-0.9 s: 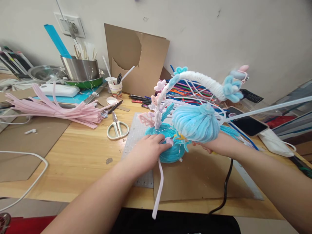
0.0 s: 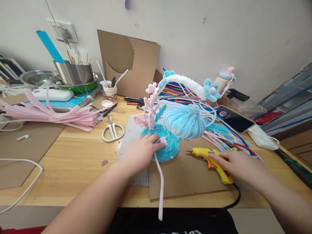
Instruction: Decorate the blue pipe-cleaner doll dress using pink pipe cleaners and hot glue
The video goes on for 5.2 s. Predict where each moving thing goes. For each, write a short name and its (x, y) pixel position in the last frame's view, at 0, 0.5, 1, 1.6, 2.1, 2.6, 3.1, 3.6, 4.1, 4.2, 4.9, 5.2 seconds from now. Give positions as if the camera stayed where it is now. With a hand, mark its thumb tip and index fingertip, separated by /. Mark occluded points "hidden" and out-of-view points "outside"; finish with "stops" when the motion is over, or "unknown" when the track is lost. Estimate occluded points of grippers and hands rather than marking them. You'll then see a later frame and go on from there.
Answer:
yellow hot glue gun: (196, 148) (214, 158) stops
pale pink pipe cleaner: (161, 179) (163, 179) (152, 149) (151, 143) (149, 148) stops
left hand: (152, 148)/(167, 146) (155, 148)/(167, 144) (152, 142)/(153, 146) (154, 144)/(158, 142) (155, 144)/(158, 145) (154, 145)/(158, 147) (153, 145)/(157, 146) (153, 143)/(157, 145) (153, 144)/(157, 147) (153, 144)/(157, 147) (154, 145)/(158, 147) (157, 147)/(160, 149)

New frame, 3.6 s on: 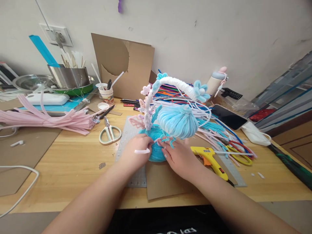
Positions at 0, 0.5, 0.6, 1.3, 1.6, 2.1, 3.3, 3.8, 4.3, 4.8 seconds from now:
pale pink pipe cleaner: (147, 151) (147, 151) (147, 151) (147, 151) (147, 151) (175, 171) (175, 170) (180, 171) (176, 175) (178, 173)
left hand: (150, 144)/(154, 145) (150, 145)/(155, 148) (150, 145)/(154, 147) (151, 146)/(155, 148) (153, 147)/(157, 149) (155, 145)/(157, 145) (157, 146)/(158, 147) stops
right hand: (164, 148)/(157, 142) (164, 149)/(157, 142) (165, 149)/(157, 143) (163, 151)/(156, 141) (163, 152)/(157, 141) (164, 152)/(157, 141) (164, 153)/(156, 141) (170, 146)/(159, 140) (170, 151)/(162, 140) (197, 160)/(188, 151)

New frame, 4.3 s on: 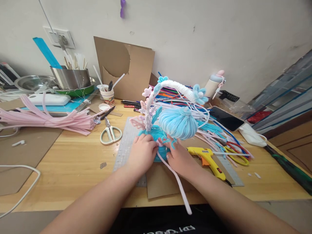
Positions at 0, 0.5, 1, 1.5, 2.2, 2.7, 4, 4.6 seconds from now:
yellow hot glue gun: (206, 157) (206, 157) (209, 158) (237, 162) (207, 156) (185, 153) (188, 155) (192, 154)
left hand: (157, 147)/(157, 150) (158, 147)/(158, 147) (158, 148)/(159, 141) stops
right hand: (170, 151)/(162, 141) (196, 160)/(187, 151) (204, 159)/(210, 162) (231, 161)/(225, 163) (194, 157)/(190, 162) (176, 155)/(174, 154) (180, 156)/(176, 153) (182, 155)/(179, 152)

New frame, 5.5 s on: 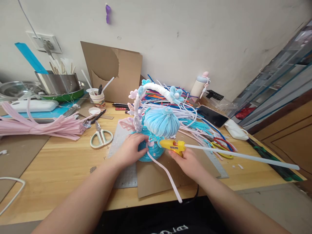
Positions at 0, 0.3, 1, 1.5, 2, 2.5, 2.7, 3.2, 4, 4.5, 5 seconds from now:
yellow hot glue gun: (176, 147) (179, 143) (198, 155) (195, 151) stops
pale pink pipe cleaner: (167, 172) (166, 171) (167, 170) (168, 165) (166, 153) (165, 152) (165, 152) (168, 145) (159, 142) stops
left hand: (147, 148)/(149, 144) (147, 148)/(149, 143) (147, 148)/(149, 144) (147, 148)/(149, 145) (148, 146)/(150, 145) (140, 144)/(150, 145) (140, 144)/(150, 145) (145, 149)/(152, 147) (143, 149)/(150, 149) stops
right hand: (169, 150)/(168, 148) (174, 143)/(172, 150) (195, 151)/(206, 162) (160, 162)/(154, 166) (168, 151)/(164, 157) (167, 150)/(167, 159) (167, 150)/(166, 158) (166, 145)/(167, 146) (159, 137)/(162, 138) (161, 136)/(161, 136) (159, 136)/(159, 136)

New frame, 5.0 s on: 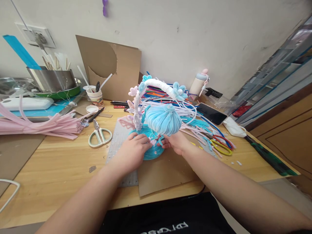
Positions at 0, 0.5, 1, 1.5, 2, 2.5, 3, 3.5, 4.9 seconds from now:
pale pink pipe cleaner: (158, 141) (156, 139) (156, 138) (156, 138) (154, 142) (153, 142) (151, 142) (152, 142) hidden
left hand: (144, 148)/(153, 148) (144, 148)/(153, 148) (154, 151)/(154, 146) (154, 150)/(154, 146) (149, 146)/(151, 150) (149, 147)/(152, 150) (143, 141)/(146, 142) (140, 148)/(154, 147) (155, 150)/(156, 145)
right hand: (159, 134)/(159, 134) (156, 134)/(156, 134) (157, 133)/(156, 135) (158, 132)/(155, 134) (159, 145)/(153, 147) (160, 148)/(152, 144) (164, 153)/(152, 144) (165, 154)/(152, 144) (169, 152)/(160, 142)

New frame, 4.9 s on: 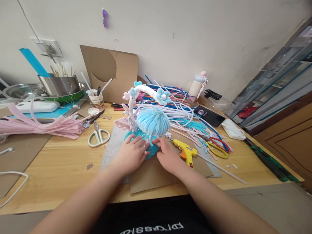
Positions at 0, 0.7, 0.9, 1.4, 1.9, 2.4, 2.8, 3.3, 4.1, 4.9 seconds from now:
blue pipe-cleaner craft with flowered arch: (149, 124) (146, 125) (146, 125) (146, 124) (146, 124) (146, 125) (146, 126) (146, 126) (141, 125) (135, 126)
pale pink pipe cleaner: hidden hidden hidden hidden hidden hidden (177, 118) (175, 159) (167, 160) (214, 170)
left hand: (148, 151)/(150, 146) (151, 151)/(153, 143) (152, 152)/(152, 143) (153, 154)/(153, 143) stops
right hand: (161, 153)/(153, 143) (199, 167)/(193, 168) (201, 167)/(196, 168) (190, 158)/(195, 169) (203, 141)/(203, 151) (177, 127)/(176, 128) (178, 118)/(177, 118) (165, 137)/(162, 135) (161, 140)/(157, 137) (212, 157)/(203, 147)

